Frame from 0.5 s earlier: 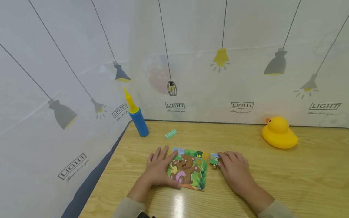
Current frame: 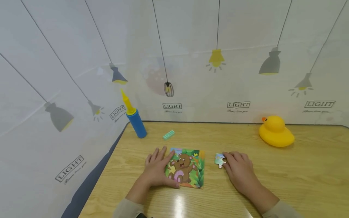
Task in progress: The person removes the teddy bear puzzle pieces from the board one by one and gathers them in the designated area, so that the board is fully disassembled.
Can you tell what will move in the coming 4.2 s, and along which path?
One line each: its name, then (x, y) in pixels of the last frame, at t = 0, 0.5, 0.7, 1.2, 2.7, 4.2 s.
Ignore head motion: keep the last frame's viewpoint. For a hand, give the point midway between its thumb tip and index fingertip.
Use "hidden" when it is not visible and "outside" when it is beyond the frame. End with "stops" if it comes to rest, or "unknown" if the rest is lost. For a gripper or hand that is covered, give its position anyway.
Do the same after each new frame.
right hand: (221, 156) (221, 156) (221, 156) (220, 153) (191, 156) (191, 155)

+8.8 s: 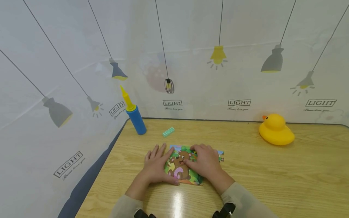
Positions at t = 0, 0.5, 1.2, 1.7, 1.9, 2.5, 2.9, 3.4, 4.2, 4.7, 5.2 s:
brown and green bear-head puzzle piece: (185, 152) (185, 152) (185, 152) (185, 152) (185, 152) (185, 152) (184, 153) (181, 155) (181, 154) (185, 155) (204, 156)
right hand: (187, 152) (187, 153) (186, 153) (185, 152) (185, 151) (182, 152) (181, 153) (179, 153) (180, 154) (187, 151) (208, 149)

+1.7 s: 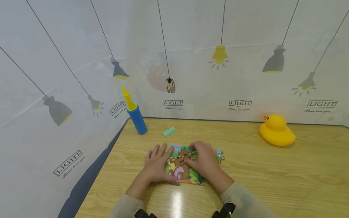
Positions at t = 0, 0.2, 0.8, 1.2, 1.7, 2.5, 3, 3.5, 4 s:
brown and green bear-head puzzle piece: (184, 151) (184, 151) (184, 151) (184, 153) (182, 155) (182, 154) (186, 155) (205, 156) (226, 156)
right hand: (186, 152) (186, 151) (183, 152) (181, 153) (180, 153) (181, 153) (187, 150) (208, 149) (229, 149)

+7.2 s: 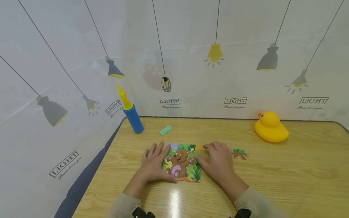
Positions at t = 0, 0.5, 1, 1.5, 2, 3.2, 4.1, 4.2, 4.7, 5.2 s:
green leafy puzzle piece with yellow flower: (191, 151) (191, 151) (191, 151) (191, 151) (191, 151) (191, 151) (190, 151) (190, 151) (194, 157) (215, 157)
right hand: (199, 150) (194, 151) (193, 151) (191, 152) (191, 152) (189, 150) (190, 150) (189, 150) (193, 154) (213, 156)

